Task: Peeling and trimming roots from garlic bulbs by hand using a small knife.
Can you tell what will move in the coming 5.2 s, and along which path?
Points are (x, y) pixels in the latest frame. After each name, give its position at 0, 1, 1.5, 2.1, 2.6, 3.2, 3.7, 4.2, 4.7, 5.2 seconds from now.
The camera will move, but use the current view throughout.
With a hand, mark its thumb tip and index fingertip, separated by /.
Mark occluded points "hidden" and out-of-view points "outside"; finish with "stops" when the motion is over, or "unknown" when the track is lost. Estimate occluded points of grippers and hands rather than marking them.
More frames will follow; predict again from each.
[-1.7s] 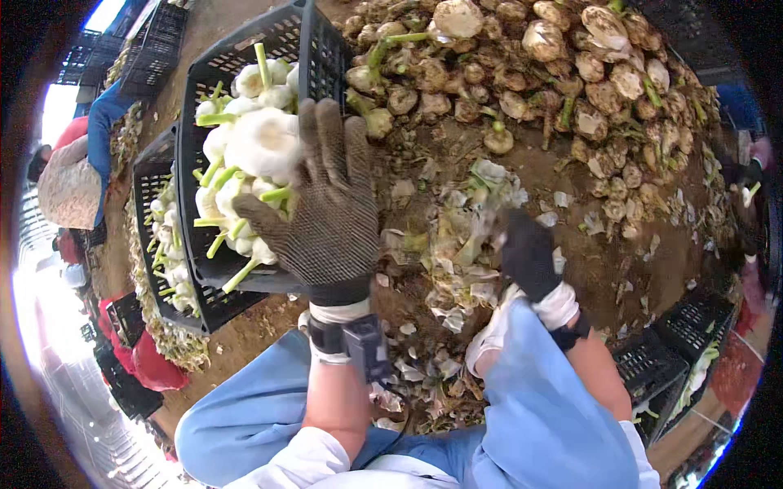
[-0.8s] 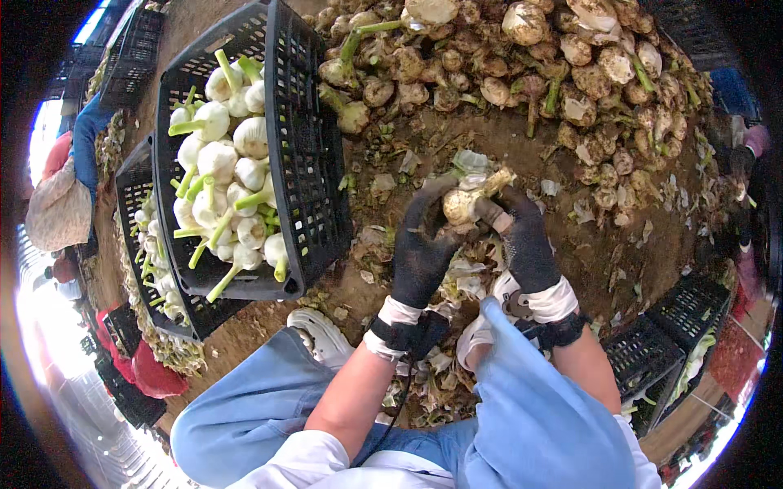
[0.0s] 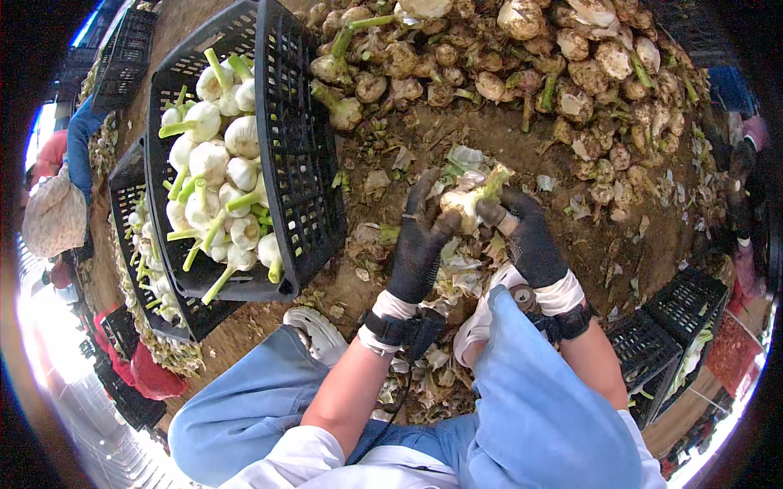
garlic bulb with thick green stalk: (461, 205) (457, 224) (463, 259) (455, 214) (420, 234) (170, 192) hidden hidden hidden hidden
garlic bulb with green stalk: (491, 87) (491, 87) (491, 87) (491, 87) (491, 87) (491, 87) (490, 85) (456, 150) (463, 222) (454, 231)
small knife: (504, 222) hidden hidden (483, 264) (492, 255) hidden hidden hidden (494, 236) (499, 249)
left hand: (466, 225)/(436, 174) (466, 244)/(454, 202) (462, 275)/(457, 215) (457, 233)/(446, 201) (459, 223)/(463, 186) (148, 225)/(161, 164) (354, 195)/(379, 155) (434, 212)/(433, 175) (472, 244)/(451, 193) (458, 234)/(453, 197)
right hand: (482, 215)/(481, 198) (501, 238)/(498, 221) (501, 211)/(507, 199) (474, 243)/(480, 223) (481, 248)/(482, 224) (491, 241)/(485, 224) (491, 117)/(501, 93) (475, 175)/(492, 136) (473, 217)/(474, 208) (485, 230)/(486, 214)

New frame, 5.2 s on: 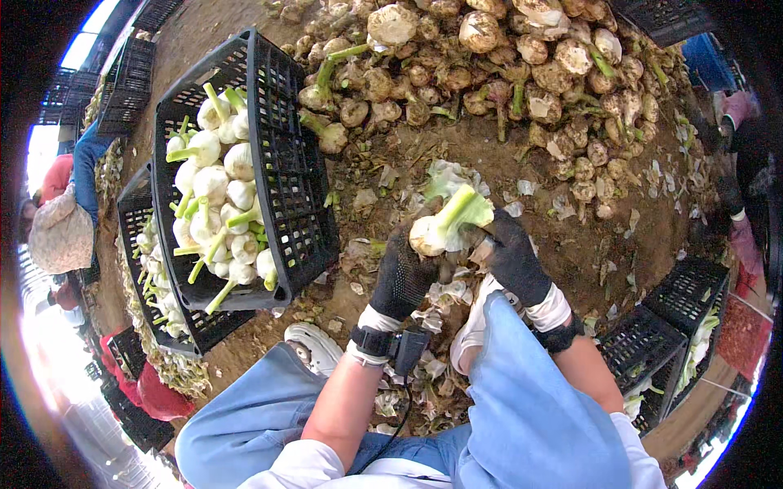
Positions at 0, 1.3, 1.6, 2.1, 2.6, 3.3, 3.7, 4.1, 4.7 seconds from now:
garlic bulb with green stalk: (429, 235) (417, 237) (395, 244) (336, 218) (123, 256) hidden hidden hidden hidden
small garlic bulb with thin stalk: hidden hidden hidden hidden (559, 187) (484, 237) (467, 233) (462, 233) (447, 232)
small knife: (480, 252) (457, 255) hidden hidden hidden (507, 245) (504, 248) (499, 247) (484, 248)
left hand: (438, 240)/(432, 207) (409, 238)/(410, 201) (376, 216)/(397, 180) (325, 208)/(317, 170) (129, 276)/(123, 228) (485, 258)/(479, 212) (479, 255)/(457, 204) (470, 253)/(445, 199) (458, 239)/(438, 199)
right hand: (465, 235)/(465, 220) (449, 238)/(453, 230) (451, 285)/(436, 271) (475, 262)/(463, 240) (549, 219)/(556, 200) (498, 233)/(494, 221) (484, 229)/(483, 220) (482, 230)/(474, 228) (464, 231)/(459, 221)

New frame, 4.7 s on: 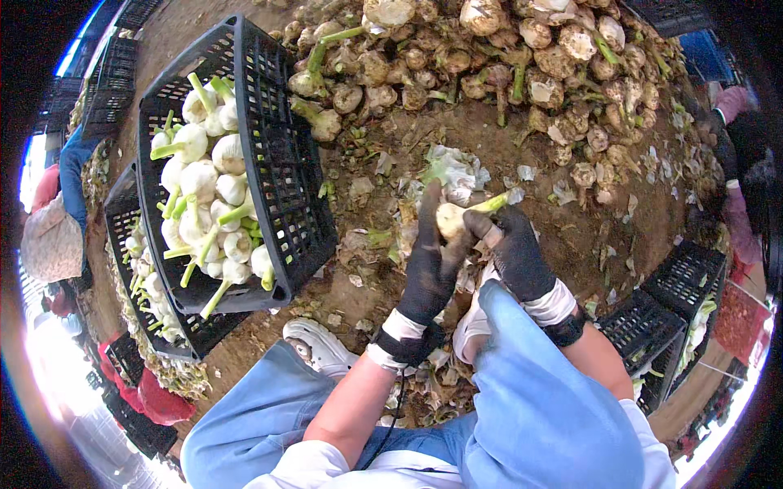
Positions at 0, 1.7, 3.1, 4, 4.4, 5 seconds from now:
small garlic bulb with thin stalk: (451, 220) (429, 208) (434, 223) hidden hidden hidden
small knife: (489, 236) (461, 254) hidden (465, 232) hidden hidden
left hand: (464, 228)/(440, 187) (423, 235)/(428, 203) (419, 238)/(419, 219) (414, 220)/(413, 207) (428, 226)/(419, 184) (466, 228)/(461, 200)
right hand: (469, 219)/(462, 209) (451, 237)/(451, 223) (457, 219)/(461, 197) (453, 226)/(447, 206) (571, 148)/(581, 128) (538, 166)/(543, 150)

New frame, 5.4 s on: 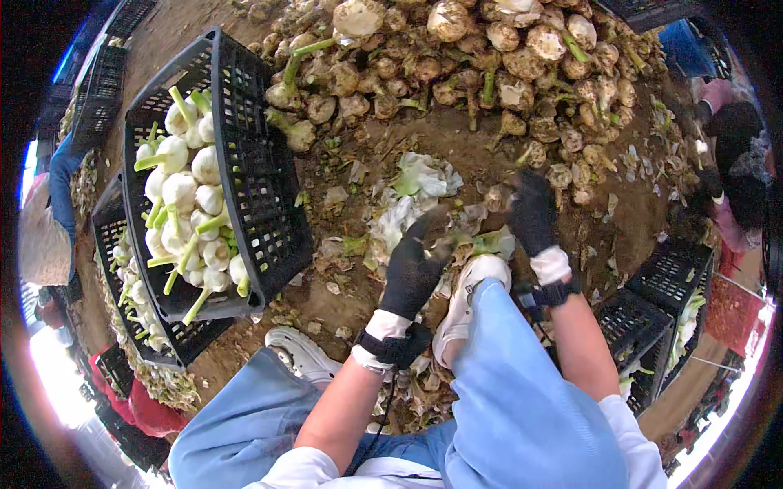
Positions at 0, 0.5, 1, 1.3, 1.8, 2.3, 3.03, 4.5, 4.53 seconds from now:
garlic bulb with long stalk: (498, 197) (441, 226) (435, 231) (429, 233) (419, 236) (430, 247) (422, 235) (408, 243) (406, 244)
small knife: hidden (469, 239) (463, 243) (464, 242) (456, 252) (456, 248) (455, 243) (445, 254) (441, 259)
left hand: (452, 243)/(441, 208) (454, 247)/(438, 198) (452, 251)/(416, 196) (447, 249)/(412, 199) (433, 241)/(436, 224) (442, 273)/(428, 222) (423, 255)/(411, 208) (400, 253)/(400, 224) (399, 253)/(397, 223)
right hand: (514, 196)/(514, 173) (451, 220)/(450, 208) (443, 232)/(436, 217) (447, 229)/(449, 222) (447, 251)/(441, 229) (468, 234)/(460, 212) (453, 232)/(450, 209) (438, 244)/(429, 221) (437, 247)/(428, 224)

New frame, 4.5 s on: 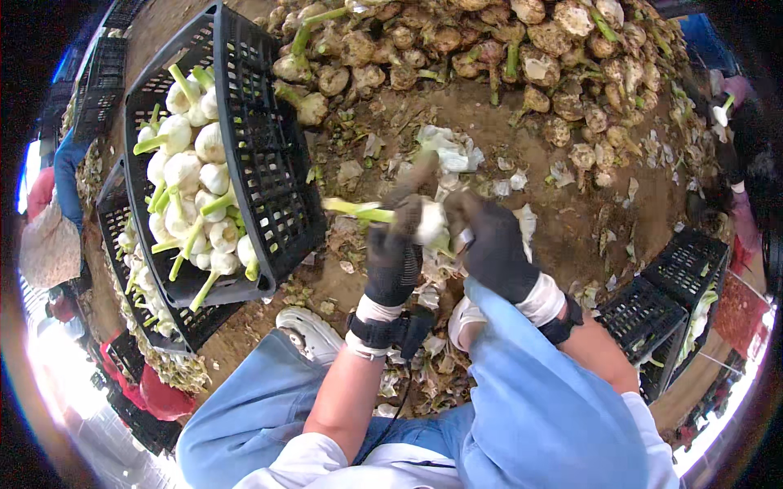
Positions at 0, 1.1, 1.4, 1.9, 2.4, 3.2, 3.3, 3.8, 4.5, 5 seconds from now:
garlic bulb with long stalk: (426, 222) (397, 217) (403, 216) (401, 209) (82, 247) hidden hidden hidden hidden hidden
muddy garlic bulb with green stalk: hidden hidden hidden hidden hidden (447, 190) (453, 191) (477, 219) (574, 301) (563, 266)
small knife: (462, 238) (461, 224) (459, 227) (457, 237) (476, 230) (505, 220) (510, 213) (518, 224) hidden hidden
left hand: (417, 231)/(416, 200) (427, 219)/(412, 198) (431, 226)/(414, 205) (425, 210)/(403, 169) (105, 246)/(118, 155) (467, 211)/(443, 170) (472, 222)/(448, 175) (471, 256)/(460, 197) (325, 366)/(320, 344) unknown
right hand: (458, 226)/(449, 201) (445, 207)/(448, 196) (446, 213)/(444, 195) (446, 226)/(443, 206) (517, 197)/(521, 170) (489, 205)/(488, 180) (493, 199)/(491, 181) (501, 222)/(501, 201) (594, 302)/(605, 291) (577, 285)/(581, 280)

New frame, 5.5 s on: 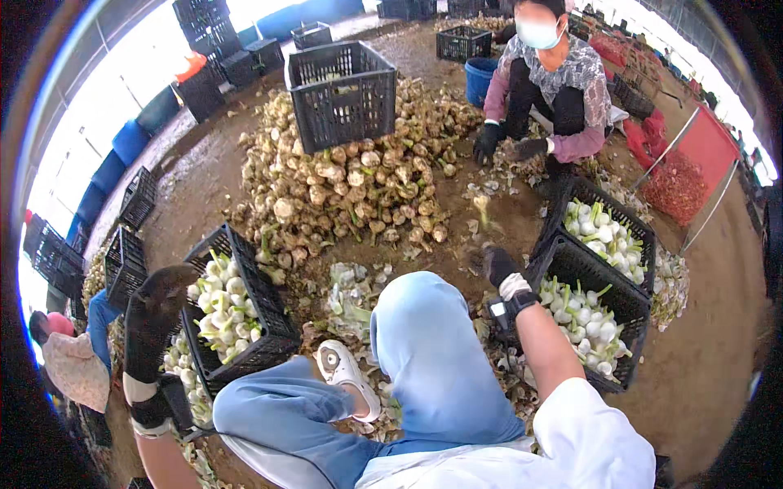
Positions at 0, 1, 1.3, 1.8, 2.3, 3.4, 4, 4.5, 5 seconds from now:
small muddy garlic bulb: hidden hidden (347, 268) (336, 267) (337, 275) (342, 281) stops
left hand: (178, 300)/(182, 279) (362, 287)/(365, 282) (357, 276)/(353, 263) (355, 280)/(342, 262) (356, 287)/(337, 269) (351, 291)/(351, 284) stops
right hand: (481, 268)/(482, 266) (404, 246)/(406, 235) (373, 276)/(364, 256) (356, 272)/(358, 268) (362, 285)/(359, 277) (371, 288)/(365, 280) (367, 282)/(358, 275) stops

